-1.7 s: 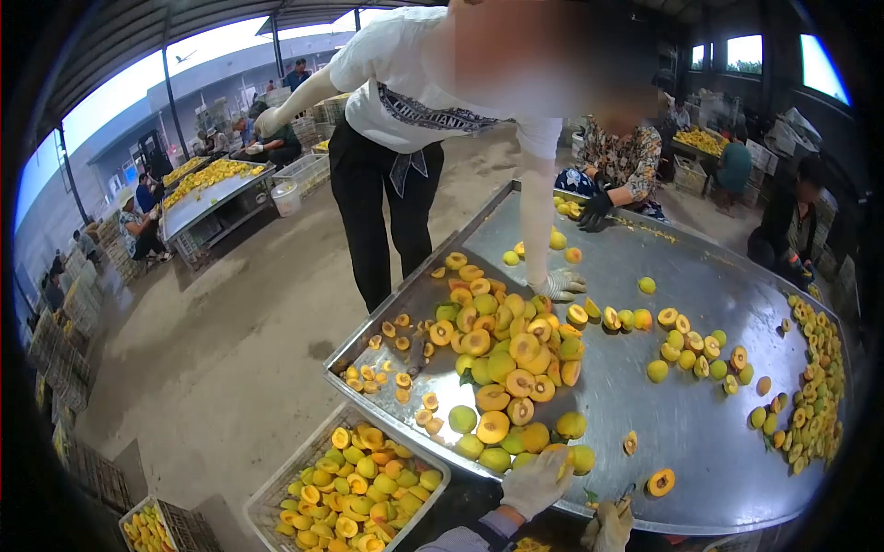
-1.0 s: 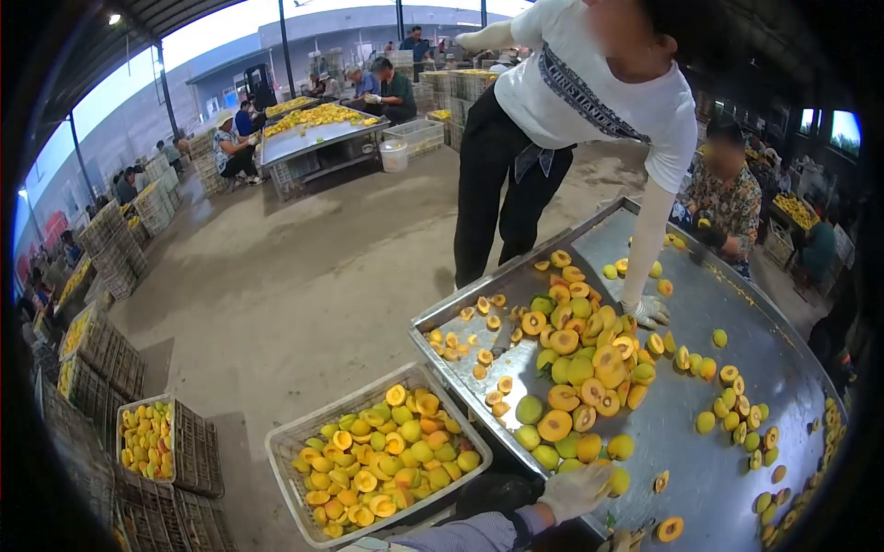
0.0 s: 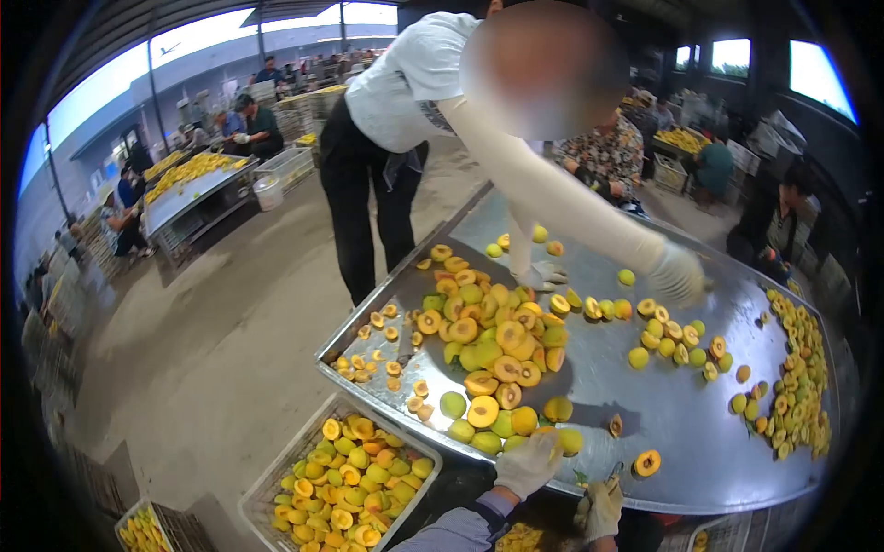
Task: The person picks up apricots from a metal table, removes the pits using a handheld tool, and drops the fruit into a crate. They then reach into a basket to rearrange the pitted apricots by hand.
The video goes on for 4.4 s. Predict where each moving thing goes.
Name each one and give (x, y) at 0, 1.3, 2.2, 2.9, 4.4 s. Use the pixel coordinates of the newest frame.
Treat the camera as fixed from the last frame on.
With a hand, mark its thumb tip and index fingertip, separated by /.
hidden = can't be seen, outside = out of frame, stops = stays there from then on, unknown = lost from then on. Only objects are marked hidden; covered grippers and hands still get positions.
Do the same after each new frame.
yellow apricot half: (546, 439) (694, 283) (641, 435) (578, 482) (569, 453)
left hand: (556, 450)/(552, 440) (717, 260)/(686, 231) (663, 435)/(647, 400) (598, 475)/(592, 460) (581, 457)/(572, 445)

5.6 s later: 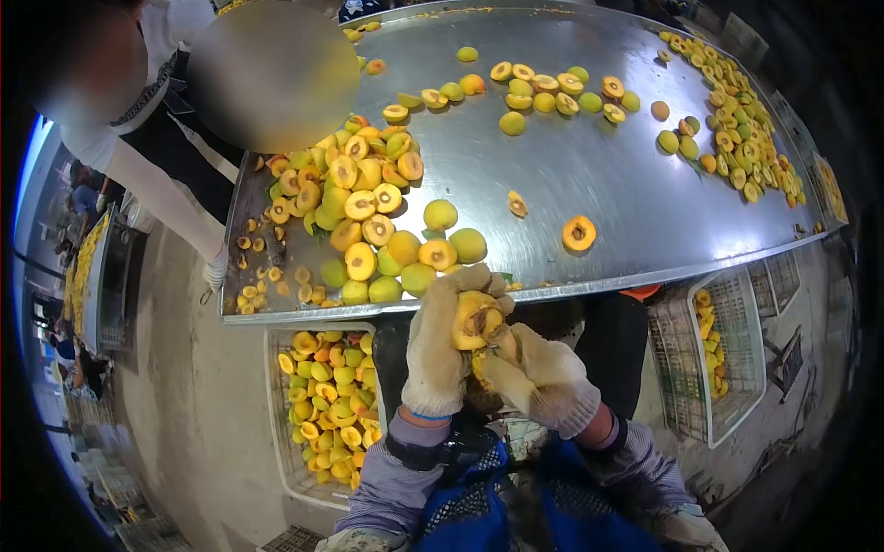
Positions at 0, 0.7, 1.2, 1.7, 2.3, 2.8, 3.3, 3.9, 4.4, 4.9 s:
metal pitting tool: (486, 338) (508, 355) (502, 362) (496, 372) (512, 369) (517, 372) hidden hidden hidden hidden
yellow apricot half: (474, 320) hidden hidden (467, 350) hidden hidden (500, 351) (484, 373) hidden hidden
left hand: (441, 286)/(481, 278) (491, 299)/(509, 293) (494, 320)/(514, 310) (487, 325)/(497, 313) (503, 318)/(513, 314) (510, 316)/(522, 314) (524, 339)/(524, 327) (507, 365)/(510, 345) (496, 378)/(503, 355) (411, 417)/(417, 392)
right hand: (487, 364)/(507, 358) (493, 390)/(496, 400) (497, 397)/(506, 417) (483, 414)/(486, 423) (503, 403)/(495, 405) (509, 419)/(512, 420) (514, 427)/(514, 417) (510, 426)/(521, 443) (513, 438)/(510, 442) (492, 445)/(470, 422)

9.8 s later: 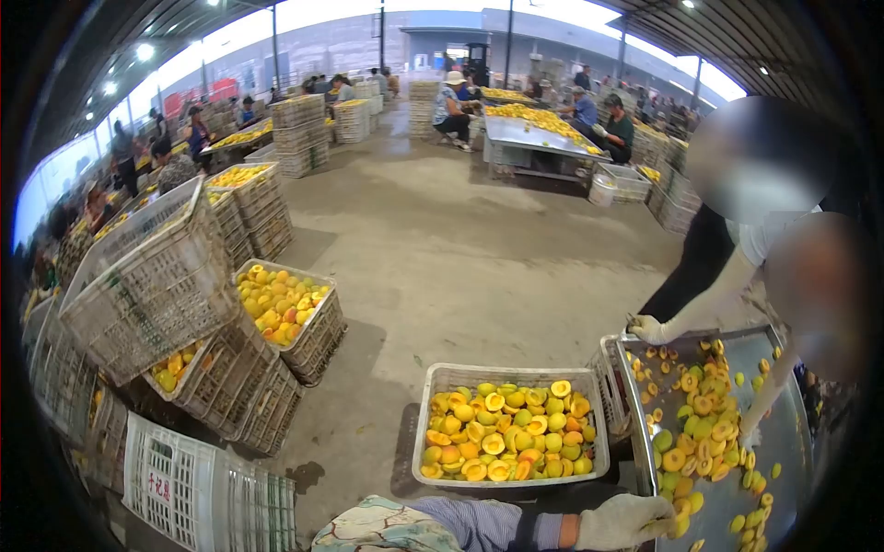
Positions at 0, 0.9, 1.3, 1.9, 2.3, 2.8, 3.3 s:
yellow apricot half: hidden hidden hidden outside outside outside (652, 503)

